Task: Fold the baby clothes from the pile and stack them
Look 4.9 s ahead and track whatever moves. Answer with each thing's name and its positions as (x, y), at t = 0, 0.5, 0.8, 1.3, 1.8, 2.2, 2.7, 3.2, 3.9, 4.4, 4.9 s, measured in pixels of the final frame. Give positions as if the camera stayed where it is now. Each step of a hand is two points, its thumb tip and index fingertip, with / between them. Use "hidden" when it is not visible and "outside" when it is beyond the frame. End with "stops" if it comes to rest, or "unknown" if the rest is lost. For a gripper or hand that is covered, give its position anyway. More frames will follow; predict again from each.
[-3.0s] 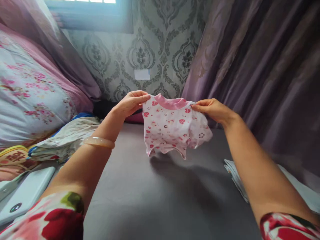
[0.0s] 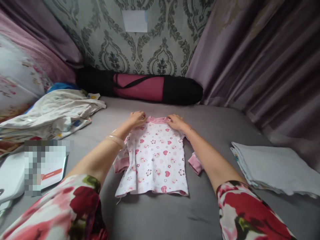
left hand: (146, 118)/(145, 119) (150, 116)/(148, 117) (152, 115)/(151, 114) (177, 129)/(178, 129) (180, 130)/(181, 125) (185, 133)/(183, 125) (186, 135)/(181, 125) (186, 136)/(184, 128) (183, 134)/(183, 126) (185, 134)/(184, 126) (117, 133)/(112, 135)
right hand: (167, 121)/(168, 119) (165, 119)/(166, 119) (192, 121)/(190, 123) (196, 157)/(202, 164) (215, 143)/(221, 142) (223, 128)/(224, 127) unknown

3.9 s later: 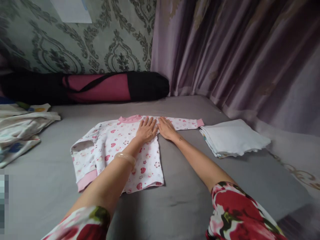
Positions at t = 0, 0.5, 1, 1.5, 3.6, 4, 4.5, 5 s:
left hand: (157, 128)/(156, 121) (158, 128)/(157, 120) (76, 147)/(72, 149) (94, 162)/(86, 166) (78, 127)/(79, 123) (88, 134)/(86, 129) (61, 137)/(55, 133) (81, 155)/(84, 150)
right hand: (159, 124)/(157, 118) (179, 122)/(181, 117) unknown

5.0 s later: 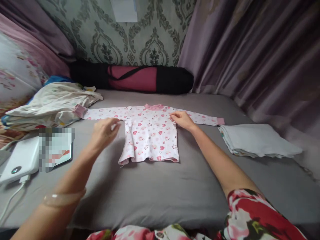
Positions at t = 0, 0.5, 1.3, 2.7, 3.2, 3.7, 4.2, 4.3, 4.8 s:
left hand: (120, 125)/(121, 123) (173, 160)/(175, 157) (182, 160)/(184, 164) (124, 161)/(124, 156) (115, 147)/(120, 141) (105, 163)/(115, 161) (111, 149)/(113, 152) (114, 149)/(113, 152) (117, 149)/(113, 155)
right hand: (169, 116)/(165, 117) (181, 123)/(178, 122) (181, 121)/(180, 122) (166, 150)/(164, 139) (175, 157)/(168, 155) (185, 158)/(176, 161) (145, 131)/(145, 133) (131, 123)/(130, 124) (122, 117)/(121, 116)

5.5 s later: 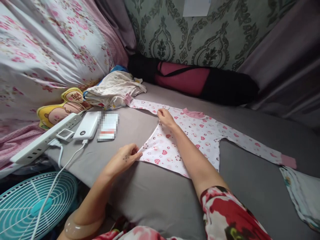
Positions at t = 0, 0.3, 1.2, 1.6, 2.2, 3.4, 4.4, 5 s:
left hand: (143, 153)/(138, 156) (142, 154)/(138, 156) (181, 158)/(182, 145) (180, 171)/(183, 151) (168, 141)/(167, 128) (186, 116)/(185, 111) (182, 118)/(181, 113) (194, 125)/(194, 118)
right hand: (158, 112)/(156, 113) (170, 121)/(170, 115) (186, 146)/(186, 134) (183, 178)/(176, 161) (208, 152)/(215, 143) (194, 118)/(198, 114) (205, 124)/(210, 120) (204, 124)/(210, 120)

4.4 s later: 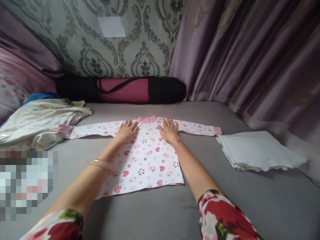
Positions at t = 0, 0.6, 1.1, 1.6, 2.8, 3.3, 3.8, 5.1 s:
left hand: (138, 127)/(137, 122) (151, 129)/(151, 122) (164, 126)/(166, 123) (174, 128)/(173, 124) (177, 131)/(173, 118) (136, 121)/(137, 122) (127, 114)/(137, 119) unknown
right hand: (159, 125)/(164, 119) (159, 125)/(163, 119) (209, 123)/(212, 123) unknown

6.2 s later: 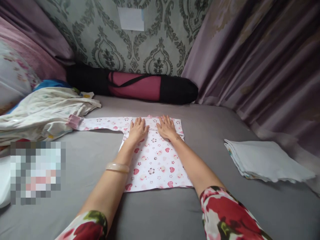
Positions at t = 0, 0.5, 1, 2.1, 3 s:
left hand: (147, 126)/(144, 120) (143, 120)/(143, 118) (129, 111)/(133, 111) (140, 118)/(141, 116) (147, 127)/(145, 121)
right hand: (157, 124)/(160, 117) (147, 125)/(149, 118) (137, 123)/(140, 116) (150, 122)/(155, 115) (168, 123)/(172, 117)

